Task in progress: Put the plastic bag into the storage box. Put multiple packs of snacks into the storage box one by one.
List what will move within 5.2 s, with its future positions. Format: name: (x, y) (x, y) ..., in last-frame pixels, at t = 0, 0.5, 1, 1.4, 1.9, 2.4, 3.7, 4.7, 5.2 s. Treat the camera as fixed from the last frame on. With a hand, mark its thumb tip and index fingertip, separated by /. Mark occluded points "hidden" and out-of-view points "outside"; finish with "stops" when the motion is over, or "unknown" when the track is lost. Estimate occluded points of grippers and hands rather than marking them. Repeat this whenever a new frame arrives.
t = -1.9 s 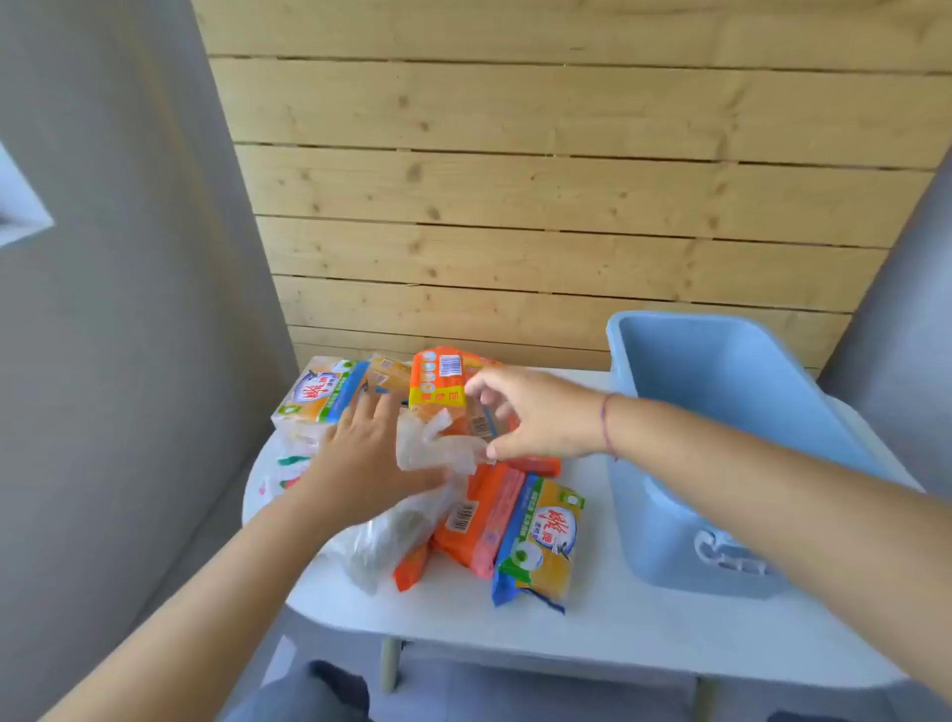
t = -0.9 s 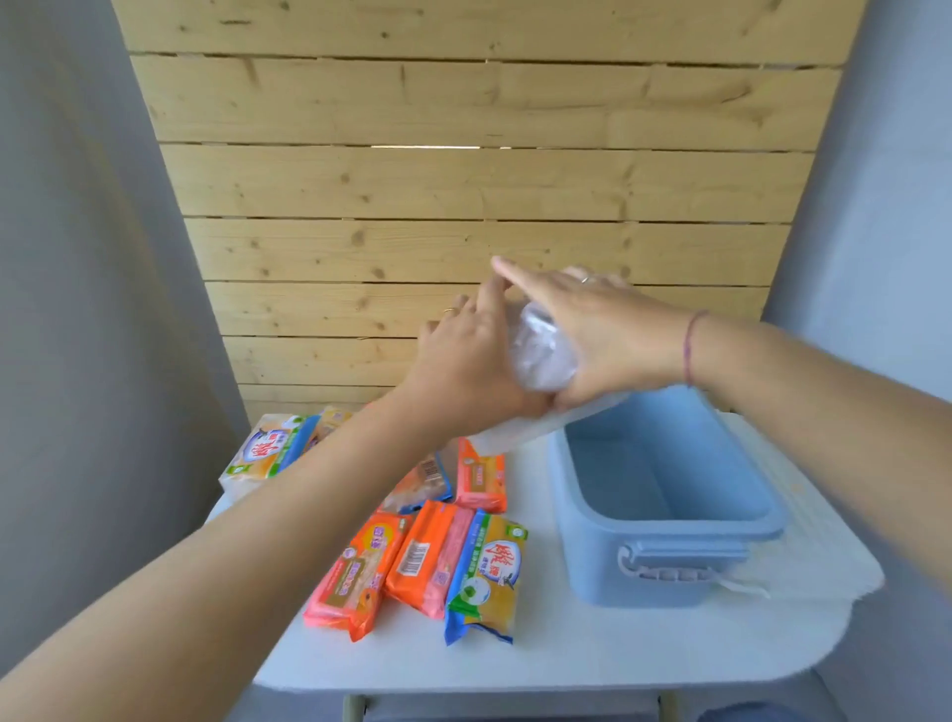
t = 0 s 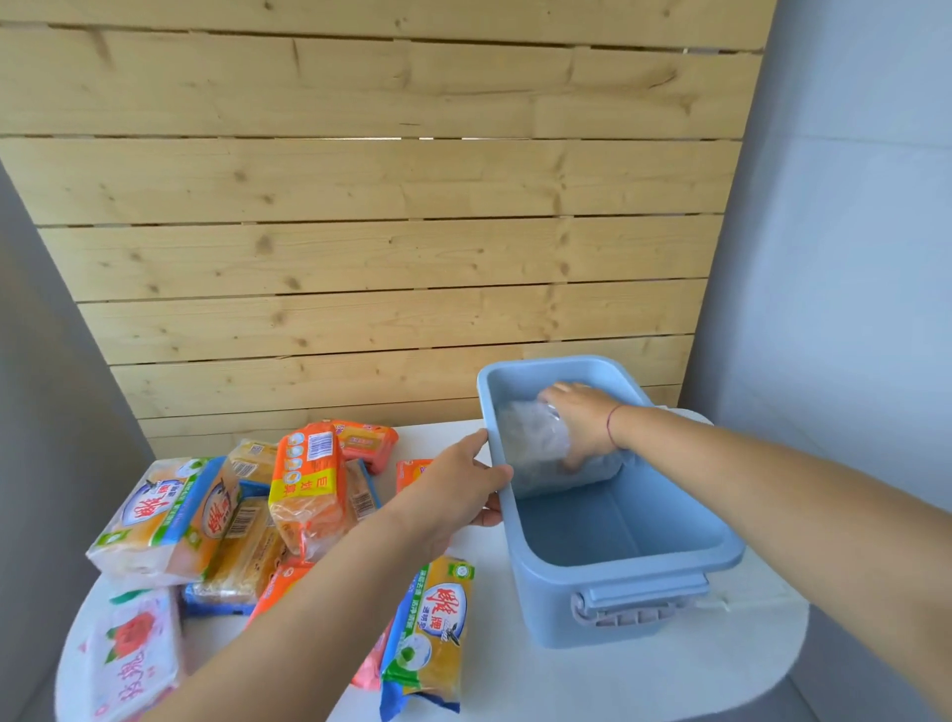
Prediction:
white translucent plastic bag: (547, 447) (538, 463) (546, 467) (531, 479) stops
orange and yellow Tide pack: (309, 487) (309, 487) (309, 487) (309, 487) (302, 461) (488, 382) (531, 507) (511, 545) (511, 545)
large yellow, blue and green pack: (165, 518) (165, 518) (165, 518) (165, 518) (170, 502) (156, 526) (156, 526) (310, 365) (571, 435)
left hand: (511, 464)/(494, 426) (512, 461)/(493, 425) (470, 445)/(447, 415) (209, 503)/(102, 475) (209, 519)/(133, 499) (437, 434)/(393, 376) (493, 412)/(468, 401) (324, 388)/(314, 379) (496, 429)/(490, 410)
right hand: (559, 474)/(545, 415) (554, 477)/(516, 417) (560, 459)/(515, 401) (276, 476)/(304, 403) (286, 495)/(331, 440) (537, 410)/(511, 332) (567, 537)/(553, 446) (367, 379)/(387, 377) (568, 458)/(538, 440)

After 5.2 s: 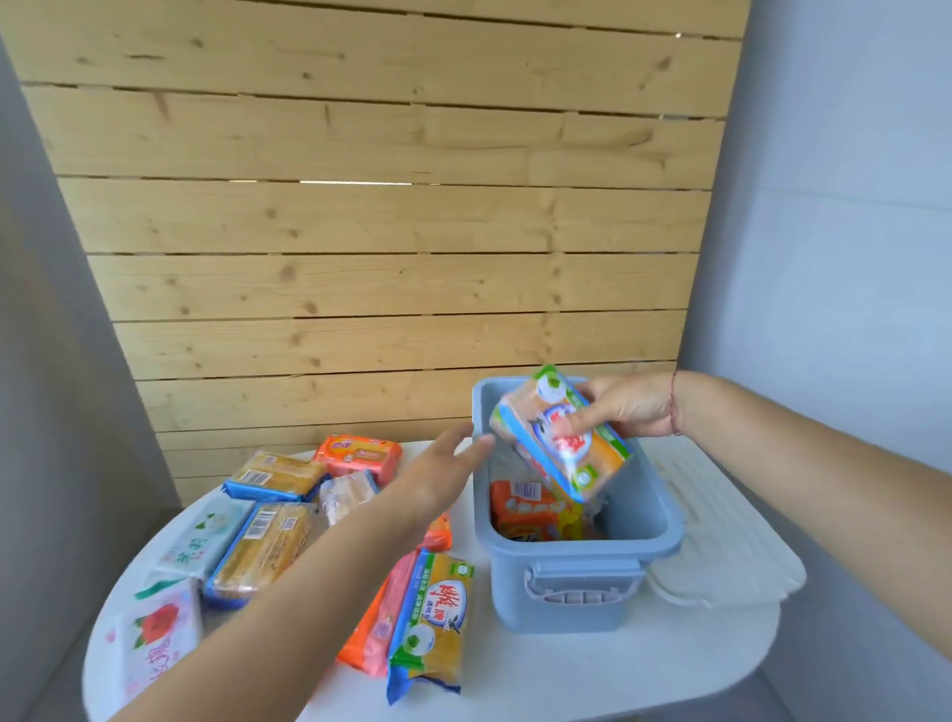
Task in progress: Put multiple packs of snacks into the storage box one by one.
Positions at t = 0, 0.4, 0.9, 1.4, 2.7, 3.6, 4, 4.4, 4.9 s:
large yellow, blue and green pack: (561, 435) (532, 522) (511, 526) hidden (545, 532) stops
long orange pack with brown label: (292, 593) (292, 593) (292, 593) (292, 593) (397, 501) (598, 494) (601, 475) (589, 491) (599, 499)
left hand: (496, 433)/(490, 419) (484, 475)/(483, 433) (482, 477)/(480, 436) (363, 629)/(356, 543) (427, 533)/(395, 488) (538, 492)/(527, 459) (533, 489)/(531, 459) (531, 489)/(532, 461) (538, 521)/(531, 556)
right hand: (558, 453)/(533, 445) (544, 551)/(523, 520) (519, 534)/(509, 518) (423, 552)/(413, 497) (378, 490)/(423, 416) (587, 482)/(579, 446) (563, 514)/(585, 481) (543, 517)/(550, 523) (541, 541)/(580, 543)

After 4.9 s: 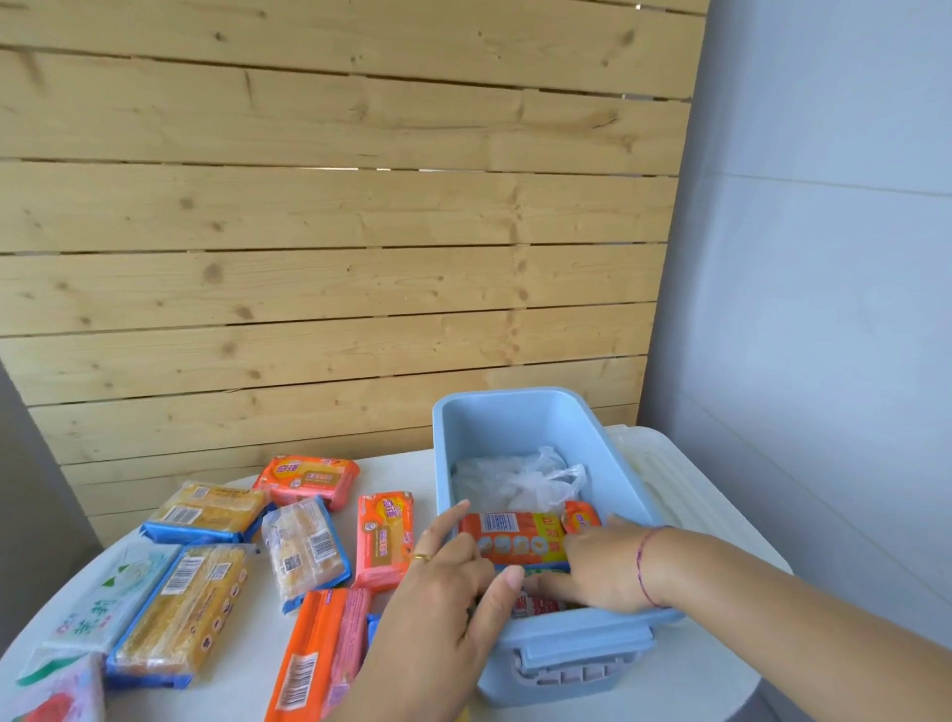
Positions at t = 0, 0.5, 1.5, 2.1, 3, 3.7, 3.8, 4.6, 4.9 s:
long orange pack with brown label: (582, 521) (588, 556) (608, 586) stops
white pack with pink rose: (57, 697) (57, 697) (47, 717) (296, 550) (501, 460) (473, 500) (489, 502) stops
orange and pink pack with barcode: (318, 655) (318, 655) (318, 655) (318, 655) (318, 655) (331, 676) (334, 669) (517, 445) (513, 474)
left hand: (517, 568)/(509, 599) (529, 615)/(518, 649) outside (379, 559)/(323, 410) (469, 471)/(441, 407) (365, 616)/(317, 566) (369, 658)/(314, 591) (477, 476)/(500, 371) (474, 436)/(452, 410)
right hand: (519, 578)/(562, 570) (538, 625)/(577, 612) (296, 639)/(290, 573) (395, 546)/(353, 422) (521, 452)/(527, 421) (505, 447)/(515, 397) (503, 451)/(510, 403) (494, 447)/(476, 410) (509, 472)/(504, 445)

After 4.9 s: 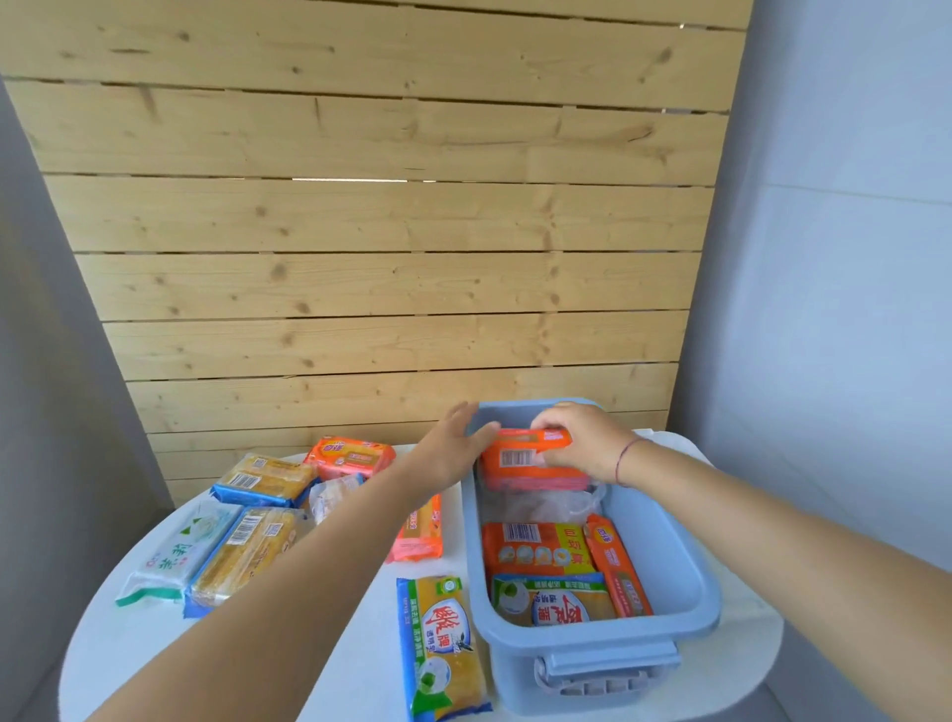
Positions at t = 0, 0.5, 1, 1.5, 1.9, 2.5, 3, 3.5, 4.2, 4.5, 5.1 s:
orange and pink pack with barcode: (531, 460) (515, 473) (517, 474) (504, 462) stops
yellow pack with green and blue edge: (442, 645) (442, 645) (442, 631) (365, 453) (546, 426) (527, 494) (527, 490) (520, 492) (523, 471) stops
long yellow pack with blue edge and barcodes: (244, 558) (244, 558) (244, 558) (244, 558) (244, 558) (244, 558) (244, 558) (265, 564) (456, 461) (539, 481) (538, 525)
left hand: (498, 424)/(480, 401) (469, 435)/(477, 403) (479, 628)/(414, 563) (414, 448)/(303, 389) (537, 410)/(483, 391) (479, 457)/(466, 423) (286, 553)/(233, 539) (290, 586)/(243, 587) (447, 440)/(461, 450) (534, 473)/(520, 423) (534, 504)/(527, 487)
right hand: (528, 460)/(526, 436) (515, 479)/(537, 444) (525, 461)/(546, 441) (479, 455)/(480, 405) (551, 433)/(546, 399) (527, 496)/(544, 461) (518, 484)/(531, 450) (505, 486)/(511, 460) (489, 468)/(472, 379) (545, 482)/(550, 461) (549, 525)/(568, 490)

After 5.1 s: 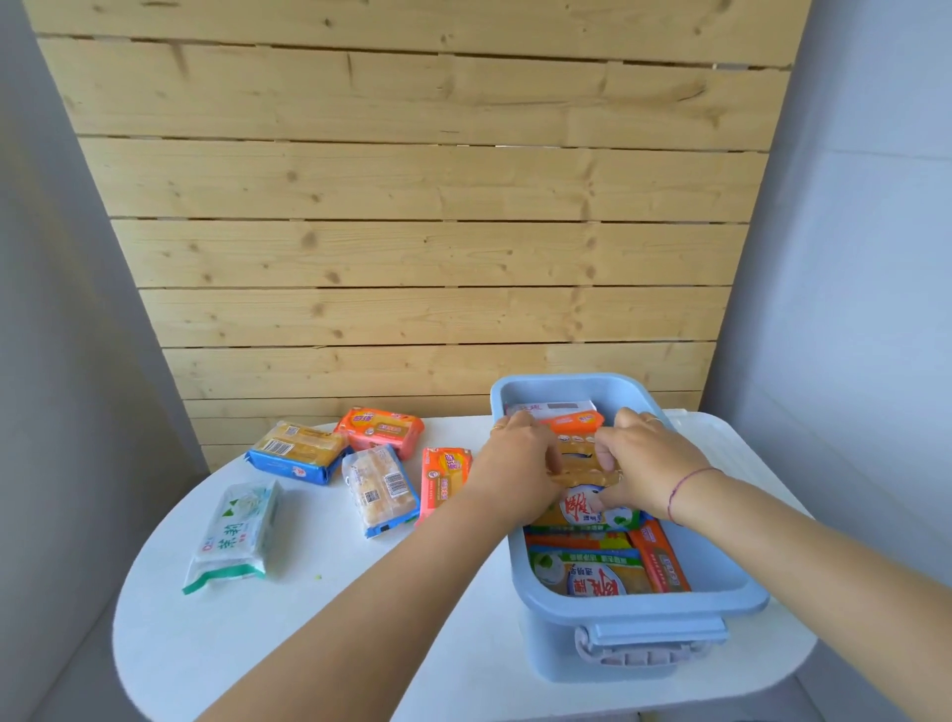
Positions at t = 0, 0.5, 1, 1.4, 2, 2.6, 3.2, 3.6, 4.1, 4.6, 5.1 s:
long yellow pack with blue edge and barcodes: (583, 499) (575, 498) (565, 473) stops
white and green pack: (234, 536) (239, 511) (475, 439) (587, 509) (586, 531) (575, 502) stops
pale translucent pack with blue edge: (381, 490) (381, 490) (381, 490) (381, 490) (371, 482) (570, 444) (587, 559) (593, 559) (577, 538) stops
small orange and pink pack: (443, 481) (443, 481) (443, 481) (443, 481) (443, 481) (443, 481) (443, 481) (450, 478) (445, 415) (668, 536) (574, 573)
left hand: (571, 479)/(563, 462) (270, 535)/(215, 528) (503, 445)/(491, 422) (528, 404)/(529, 410) (409, 494)/(351, 473) (526, 483)/(542, 387) (432, 451)/(419, 428) (476, 496)/(414, 466) (460, 461)/(423, 385) (573, 561)/(583, 464) (533, 513)/(567, 477)
right hand: (586, 501)/(606, 466) (566, 499)/(572, 461) (560, 459)/(557, 359) (587, 527)/(574, 478) (576, 525)/(596, 504) (619, 393)/(566, 431) (597, 567)/(599, 524) (619, 552)/(626, 523) (601, 454)/(580, 414) (646, 530)/(615, 484) (584, 577)/(560, 555)

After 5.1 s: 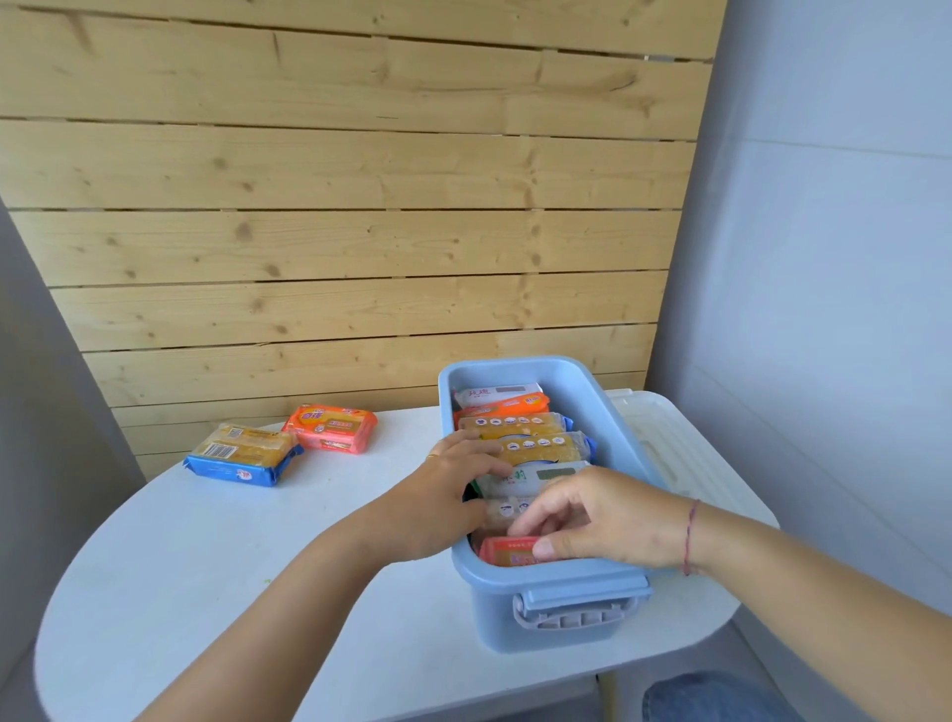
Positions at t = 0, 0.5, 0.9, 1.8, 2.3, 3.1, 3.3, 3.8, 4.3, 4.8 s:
small orange and pink pack: (521, 549) (562, 550) stops
yellow pack with blue side: (242, 454) (242, 454) (264, 456) (541, 337) (577, 408) (565, 418) (565, 408) stops
orange pack with pink side: (329, 427) (329, 427) (329, 427) (329, 427) (329, 427) (329, 427) (329, 427) (348, 421) (595, 427) (647, 509)
left hand: (483, 496)/(515, 458) (294, 437)/(288, 403) (245, 476)/(268, 428) (557, 389)/(543, 409) (572, 532)/(560, 452) (319, 439)/(337, 391) (297, 447)/(328, 398) (345, 441)/(341, 403) (585, 464)/(574, 346) (590, 564)/(586, 512)
right hand: (532, 552)/(509, 534) (526, 477)/(518, 482) (505, 465)/(491, 465) (550, 367)/(556, 272) (568, 391)/(561, 354) (589, 416)/(570, 426) (478, 443)/(471, 407) (461, 459)/(440, 400) (555, 404)/(527, 344) (615, 454)/(616, 455)

